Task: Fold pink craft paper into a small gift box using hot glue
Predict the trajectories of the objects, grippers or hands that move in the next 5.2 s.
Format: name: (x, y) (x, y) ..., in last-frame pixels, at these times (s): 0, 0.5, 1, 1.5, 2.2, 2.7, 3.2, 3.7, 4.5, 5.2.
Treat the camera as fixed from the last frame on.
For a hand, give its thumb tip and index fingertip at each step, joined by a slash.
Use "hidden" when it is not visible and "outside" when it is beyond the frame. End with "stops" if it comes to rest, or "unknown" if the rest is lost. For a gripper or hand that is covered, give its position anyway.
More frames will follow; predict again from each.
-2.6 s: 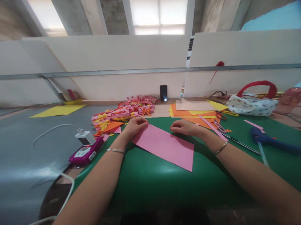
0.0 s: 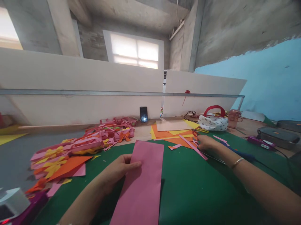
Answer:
pink paper sheet: (142, 182) (139, 183) (142, 189) (137, 186) (135, 187) (134, 188) (132, 189) (132, 190) (134, 190) (135, 191)
small metal thread snips: (197, 141) (177, 119) (161, 147) (159, 145) (156, 152) (157, 155) stops
left hand: (145, 163)/(145, 164) (143, 164)/(144, 159) (142, 159)/(142, 164) (139, 156)/(137, 158) (138, 156)/(137, 159) (139, 157)/(137, 160) (139, 157)/(137, 161) (139, 158)/(137, 161) (141, 158)/(139, 162) (141, 159)/(139, 163)
right hand: (196, 145)/(197, 142) (184, 130)/(179, 127) (155, 161)/(158, 160) (159, 147)/(156, 153) (157, 150)/(158, 163) (156, 154)/(158, 166) (155, 156)/(158, 166) (155, 157)/(158, 166) (155, 158)/(158, 167) (156, 155)/(159, 165)

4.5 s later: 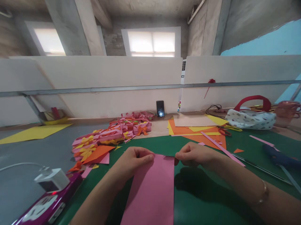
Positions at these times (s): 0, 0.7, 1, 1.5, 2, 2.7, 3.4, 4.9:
right hand: (175, 157)/(178, 168) (176, 154)/(180, 165) (176, 156)/(179, 166) (177, 154)/(180, 166) (177, 157)/(180, 167) (177, 158)/(181, 169) (172, 157)/(187, 165) (172, 159)/(185, 169)

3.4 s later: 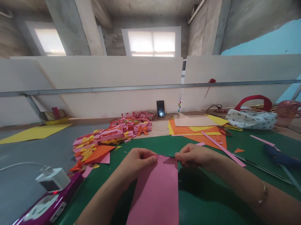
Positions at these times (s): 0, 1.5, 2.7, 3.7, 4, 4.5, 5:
left hand: (161, 158)/(160, 161) (162, 159)/(161, 162) (158, 157)/(157, 144) stops
right hand: (173, 157)/(187, 165) (172, 159)/(185, 168) (174, 156)/(189, 163) (169, 155)/(185, 164) (169, 156)/(184, 165) (168, 156)/(183, 166) (168, 156)/(172, 169)

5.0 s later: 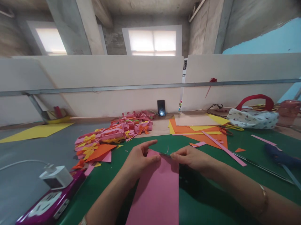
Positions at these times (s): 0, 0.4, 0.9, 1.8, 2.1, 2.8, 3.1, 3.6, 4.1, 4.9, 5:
pink paper sheet: (157, 189) (157, 190) (159, 190) (159, 192) (160, 192) (162, 194) (163, 194) (163, 194) (164, 194) (162, 185) (162, 183)
small metal thread snips: (170, 156) (170, 157) (168, 157) (167, 159) (166, 159) (165, 159) (164, 159) (164, 159) (163, 158) (180, 142) (181, 141)
left hand: (163, 156)/(158, 142) (163, 157)/(158, 141) (165, 160)/(159, 142) (165, 162)/(157, 142) (166, 163)/(159, 143) (169, 165)/(159, 144) (169, 165)/(159, 144) (169, 165)/(160, 144) (170, 165)/(160, 145) (154, 146)/(152, 141) (152, 144)/(151, 140)
right hand: (169, 155)/(173, 168) (169, 156)/(174, 170) (168, 157)/(173, 170) (167, 159)/(175, 172) (167, 160)/(175, 173) (166, 160)/(171, 173) (165, 159)/(171, 173) (165, 159)/(168, 172) (164, 157)/(168, 170) (177, 157)/(177, 156) (177, 155)/(177, 154)

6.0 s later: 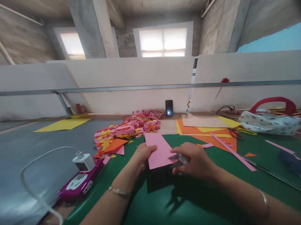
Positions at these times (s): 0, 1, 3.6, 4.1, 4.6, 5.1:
pink paper sheet: (159, 150) (178, 133) (186, 186) (180, 178) (175, 173) (177, 167)
small metal thread snips: (179, 159) (206, 130) (271, 166) stops
left hand: (160, 148)/(159, 145) (152, 138)/(147, 137) unknown
right hand: (174, 166)/(171, 155) (192, 134)/(196, 136) outside/(181, 213) (250, 201)/(240, 187) (193, 174)/(187, 161) (192, 151)/(194, 152)

